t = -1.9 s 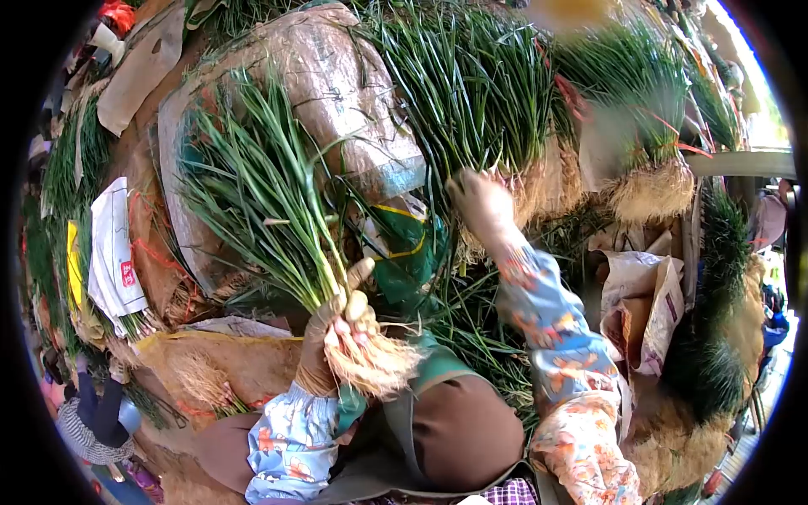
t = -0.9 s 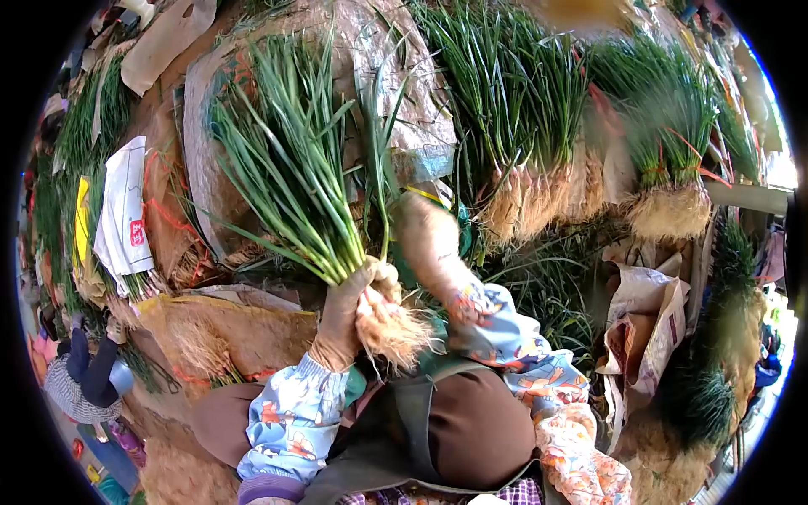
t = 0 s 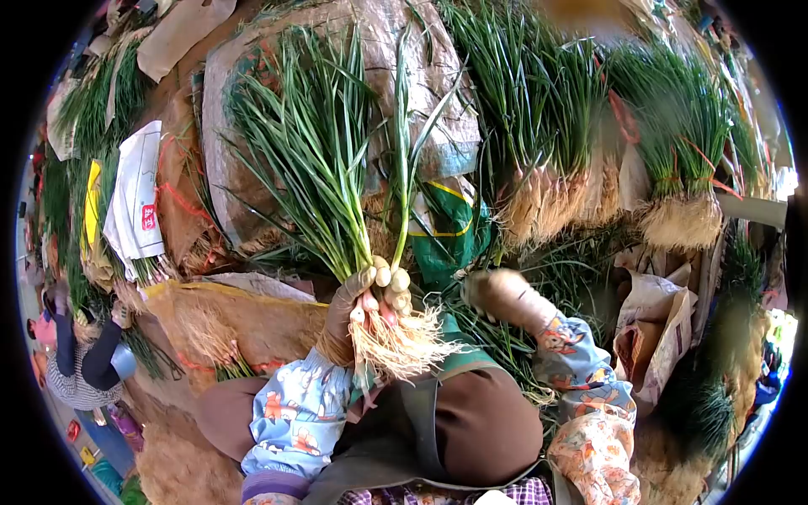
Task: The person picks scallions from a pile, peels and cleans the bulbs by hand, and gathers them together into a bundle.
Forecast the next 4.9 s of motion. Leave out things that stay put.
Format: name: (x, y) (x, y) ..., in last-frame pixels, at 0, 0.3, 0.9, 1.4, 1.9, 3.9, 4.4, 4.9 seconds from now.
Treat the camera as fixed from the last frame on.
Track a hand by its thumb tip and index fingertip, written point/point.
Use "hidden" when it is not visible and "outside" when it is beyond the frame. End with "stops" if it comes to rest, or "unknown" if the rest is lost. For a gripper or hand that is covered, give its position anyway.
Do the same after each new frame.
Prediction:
gathered scallion bundle: (331, 208) (338, 200) (347, 202) (351, 201) (321, 193) (347, 195) (345, 198) (351, 203)
single scallion: (404, 189) (409, 194) (418, 145) (431, 141) (360, 159) hidden hidden hidden
single scallion: hidden hidden hidden hidden hidden (408, 176) (399, 186) (399, 196)
left hand: (365, 269)/(382, 278) (382, 267)/(396, 276) (401, 267)/(411, 277) (399, 264)/(404, 282) (362, 237)/(386, 222) (412, 255)/(412, 266) (380, 255)/(390, 269) (396, 268)/(420, 253)
right hand: (463, 286)/(460, 276) (389, 154)/(383, 143) (395, 188)/(407, 178) (392, 139)/(387, 146) (504, 193)/(516, 187) (421, 230)/(424, 220) (399, 198)/(393, 219) (494, 182)/(509, 183)

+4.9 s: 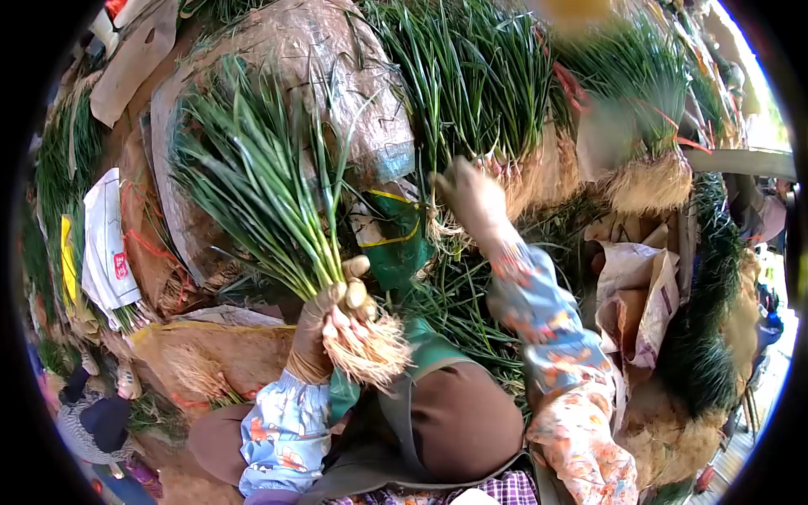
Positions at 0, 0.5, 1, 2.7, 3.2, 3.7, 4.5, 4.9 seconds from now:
gathered scallion bundle: (285, 230) (308, 234) (274, 222) (294, 231) (260, 218) (284, 213) (269, 231) (281, 219)
single scallion: (433, 151) (368, 208) (320, 192) (330, 204) (282, 207) hidden hidden hidden
single scallion: hidden hidden hidden hidden hidden (432, 128) (362, 181) (319, 184)
left hand: (337, 287)/(362, 268) (373, 285)/(377, 286) (299, 289)/(317, 295) (325, 296)/(345, 296) (293, 301)/(315, 275) (356, 284)/(365, 270) (323, 303)/(336, 290) (320, 300)/(342, 276)
right hand: (436, 179)/(453, 177) (369, 231)/(384, 231) (344, 221)/(324, 226) (353, 216)/(349, 237) (443, 260)/(444, 260) (430, 161)/(420, 165) (433, 222)/(435, 224) (452, 146)/(458, 152)

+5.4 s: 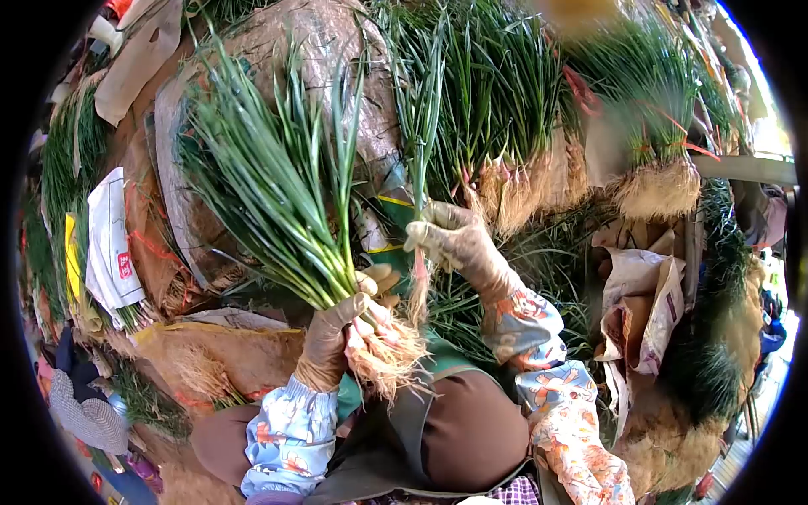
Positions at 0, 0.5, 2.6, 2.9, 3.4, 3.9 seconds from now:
gathered scallion bundle: (300, 234) (312, 238) (256, 237) (283, 226) (266, 235) (285, 218)
single scallion: (420, 177) (378, 211) hidden hidden hidden hidden
left hand: (363, 301)/(369, 288) (368, 305)/(371, 301) (284, 301)/(305, 272) (314, 294)/(338, 258) (299, 308)/(322, 271) (335, 289)/(348, 263)
right hand: (411, 226)/(415, 241) (415, 222)/(419, 226) (454, 270)/(455, 265) (438, 193)/(456, 182) (482, 328)/(476, 322) (463, 137)/(462, 141)

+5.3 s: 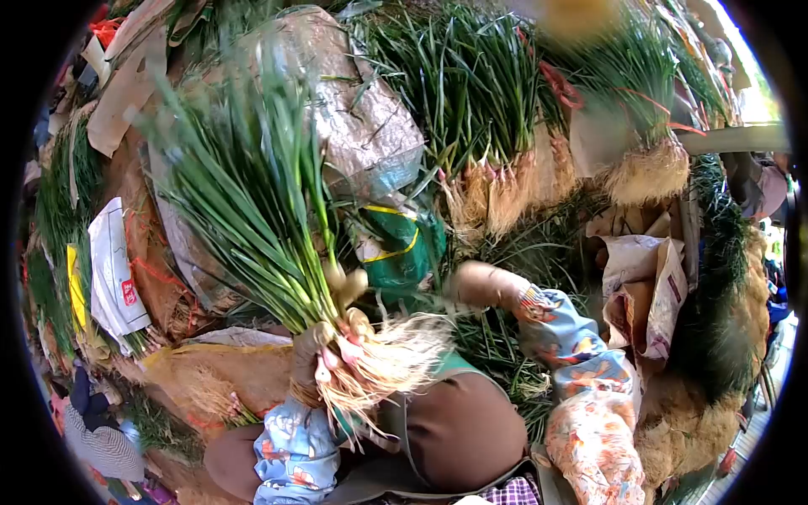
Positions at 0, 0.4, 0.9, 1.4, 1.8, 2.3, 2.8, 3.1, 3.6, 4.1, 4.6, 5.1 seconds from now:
gathered scallion bundle: (280, 246) (288, 234) (302, 252) (302, 240) (253, 235) (298, 236) (305, 242) (297, 236) (298, 226) (309, 250) (321, 246) (328, 245)
single scallion: hidden (441, 114) (382, 214) (365, 208) (343, 203) (335, 202) hidden hidden hidden hidden hidden hidden
single scallion: hidden hidden hidden hidden hidden (421, 159) (355, 214) (358, 219) hidden hidden hidden hidden
single scallion: hidden hidden hidden hidden hidden hidden hidden hidden (451, 128) (388, 224) (386, 220) hidden
left hand: (326, 322)/(350, 297) (335, 315)/(351, 286) (351, 314)/(360, 302) (342, 309)/(354, 292) (306, 327)/(321, 301) (360, 297)/(364, 280) (337, 307)/(355, 290) (331, 311)/(342, 295) (335, 307)/(354, 275) (357, 310)/(367, 303) (365, 300)/(381, 297) (370, 312)/(380, 303)
right hand: (443, 270)/(454, 265) (435, 140)/(445, 146) (417, 228)/(421, 238) (361, 227)/(357, 249) (441, 272)/(445, 272) (411, 178)/(411, 188) (372, 229)/(364, 247) (385, 231)/(391, 229) (443, 141)/(448, 154) (417, 230)/(419, 237) (387, 225)/(371, 230) (372, 257)/(370, 247)

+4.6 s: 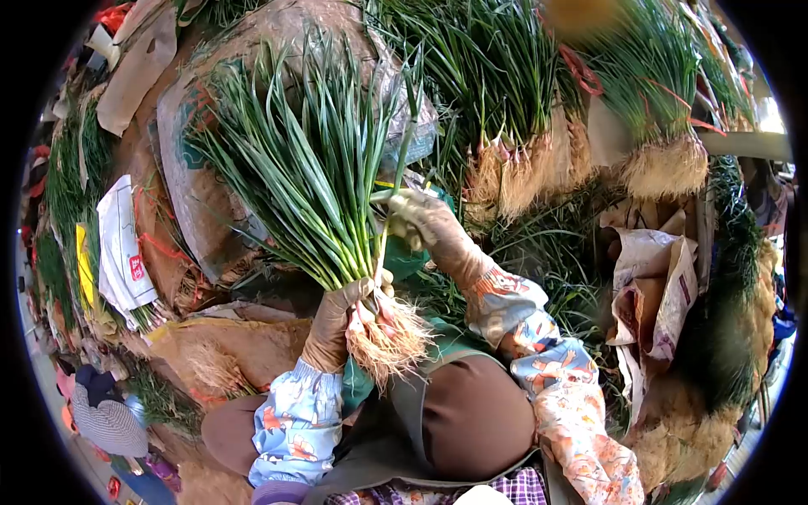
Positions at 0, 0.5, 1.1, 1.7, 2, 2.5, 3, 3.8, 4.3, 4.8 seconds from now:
gathered scallion bundle: (324, 221) (332, 220) (312, 206) (285, 193) (298, 187) (141, 236) (167, 274) (214, 256) (194, 269) (248, 238)
clump of unpeeled scallions: hidden hidden (518, 105) (518, 105) (519, 96) (439, 73) (334, 121) stops
left hand: (367, 277)/(384, 275) (371, 290)/(383, 281) (334, 290)/(350, 270) (308, 300)/(328, 280) (325, 276)/(345, 259) (229, 292)/(246, 257) (202, 309)/(226, 259) (262, 292)/(280, 265) (240, 310)/(257, 271) (315, 289)/(326, 266)
right hand: (393, 201)/(377, 206) (376, 233)/(375, 223) (388, 243)/(369, 225) (517, 159)/(525, 148) (499, 127)/(528, 115) (437, 107)/(431, 113) (424, 130)/(430, 106) (385, 115)/(408, 118) (486, 279)/(491, 274) (416, 131)/(411, 142)

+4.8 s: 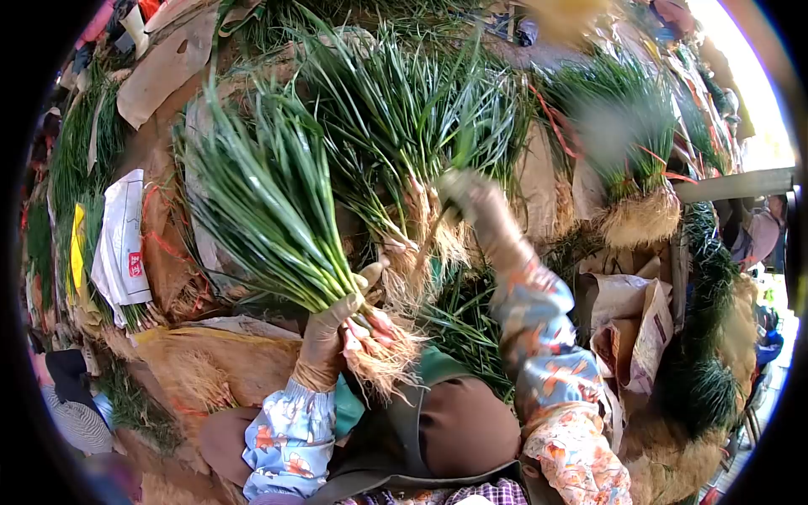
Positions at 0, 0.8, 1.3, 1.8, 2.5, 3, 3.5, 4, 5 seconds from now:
gathered scallion bundle: (297, 246) (297, 253) (287, 254) (288, 263) (274, 269) (261, 262) (281, 250) (299, 263) (320, 269)
single scallion: (457, 164) (353, 238) (342, 236) (331, 240) (293, 244) (277, 241) hidden hidden hidden
single scallion: hidden hidden hidden hidden hidden hidden (428, 173) (374, 231) (374, 244)
left hand: (356, 297)/(361, 281) (326, 310)/(343, 298) (316, 317)/(336, 305) (316, 325)/(334, 307) (302, 309)/(328, 277) (302, 323)/(318, 298) (338, 308)/(349, 293) (334, 322)/(353, 312) (368, 328)/(374, 320)
right hand: (446, 179)/(438, 188) (364, 293)/(369, 287) (351, 263)/(353, 284) (329, 234)/(316, 237) (375, 210)/(386, 202) (445, 178)/(449, 169) (429, 179)/(424, 182) (477, 228)/(473, 232) (382, 299)/(387, 295)

